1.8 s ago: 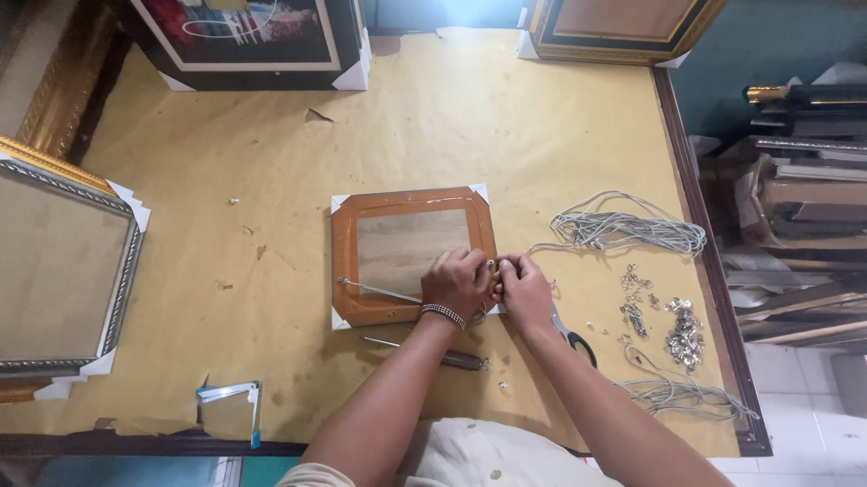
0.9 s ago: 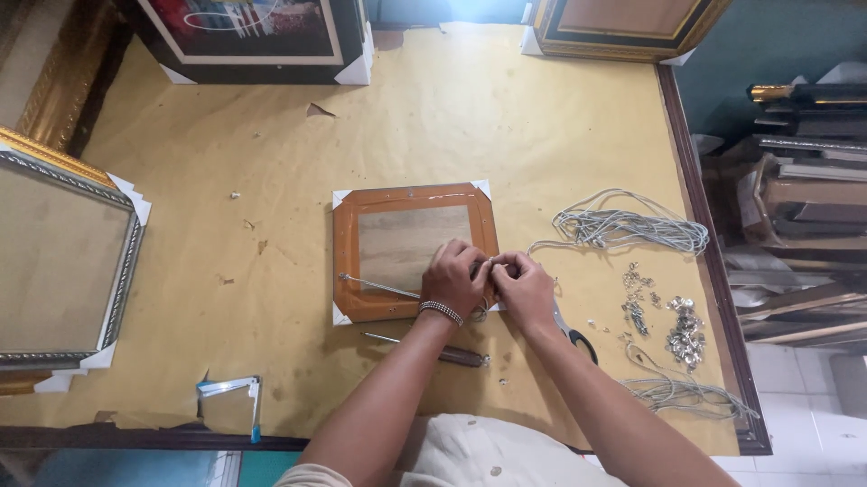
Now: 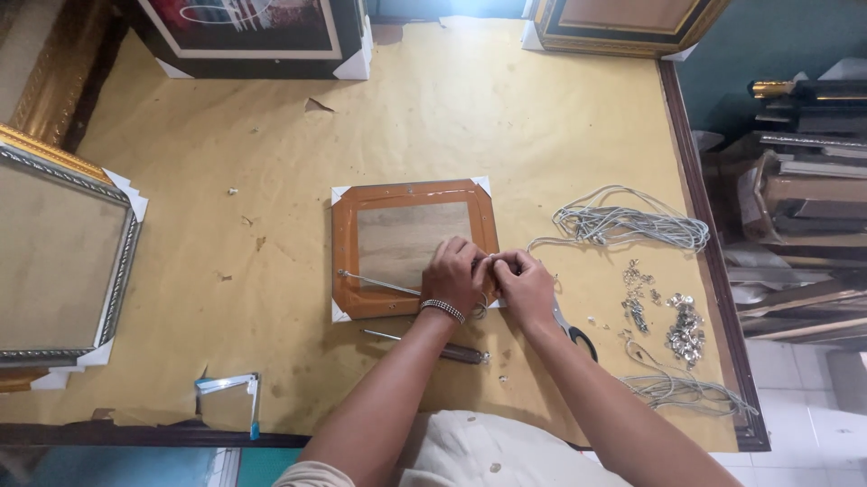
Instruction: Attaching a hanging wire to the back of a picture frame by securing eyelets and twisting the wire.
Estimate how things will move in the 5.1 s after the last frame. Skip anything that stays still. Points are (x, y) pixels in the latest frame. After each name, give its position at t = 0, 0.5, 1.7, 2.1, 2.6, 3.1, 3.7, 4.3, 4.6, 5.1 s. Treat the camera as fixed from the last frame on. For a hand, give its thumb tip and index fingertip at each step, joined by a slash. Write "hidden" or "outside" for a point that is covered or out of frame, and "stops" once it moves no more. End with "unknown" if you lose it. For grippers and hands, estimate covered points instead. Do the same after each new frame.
left hand: (487, 263)/(480, 263) (486, 264)/(481, 261) (486, 264)/(483, 261) (486, 264)/(485, 259) (484, 267)/(484, 256) (481, 264)/(479, 241) (482, 267)/(484, 262) (482, 265)/(485, 263) (485, 264)/(486, 262) (481, 254)/(477, 253)

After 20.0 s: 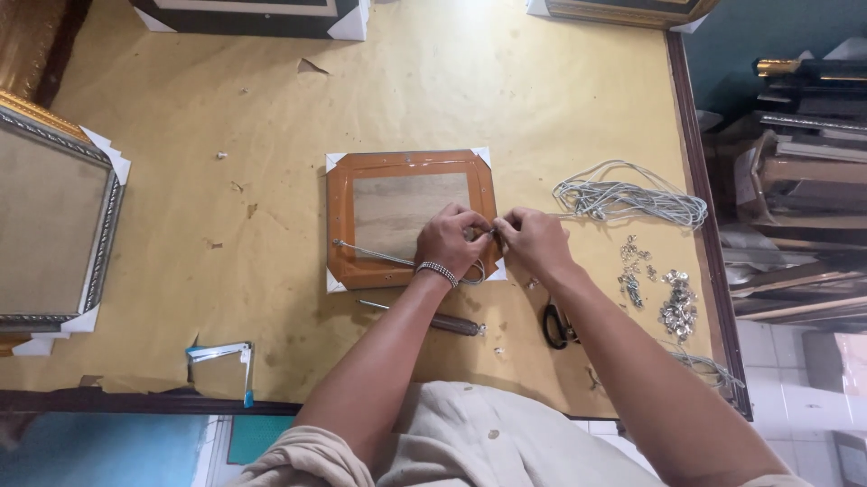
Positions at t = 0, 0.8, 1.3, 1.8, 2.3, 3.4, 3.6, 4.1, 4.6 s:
right hand: (498, 222)/(501, 228) (495, 228)/(498, 240) (496, 228)/(499, 239) (497, 230)/(497, 227) (493, 228)/(495, 230) (493, 230)/(495, 232) (494, 231)/(495, 232) (508, 236)/(505, 213) (495, 232)/(504, 237)

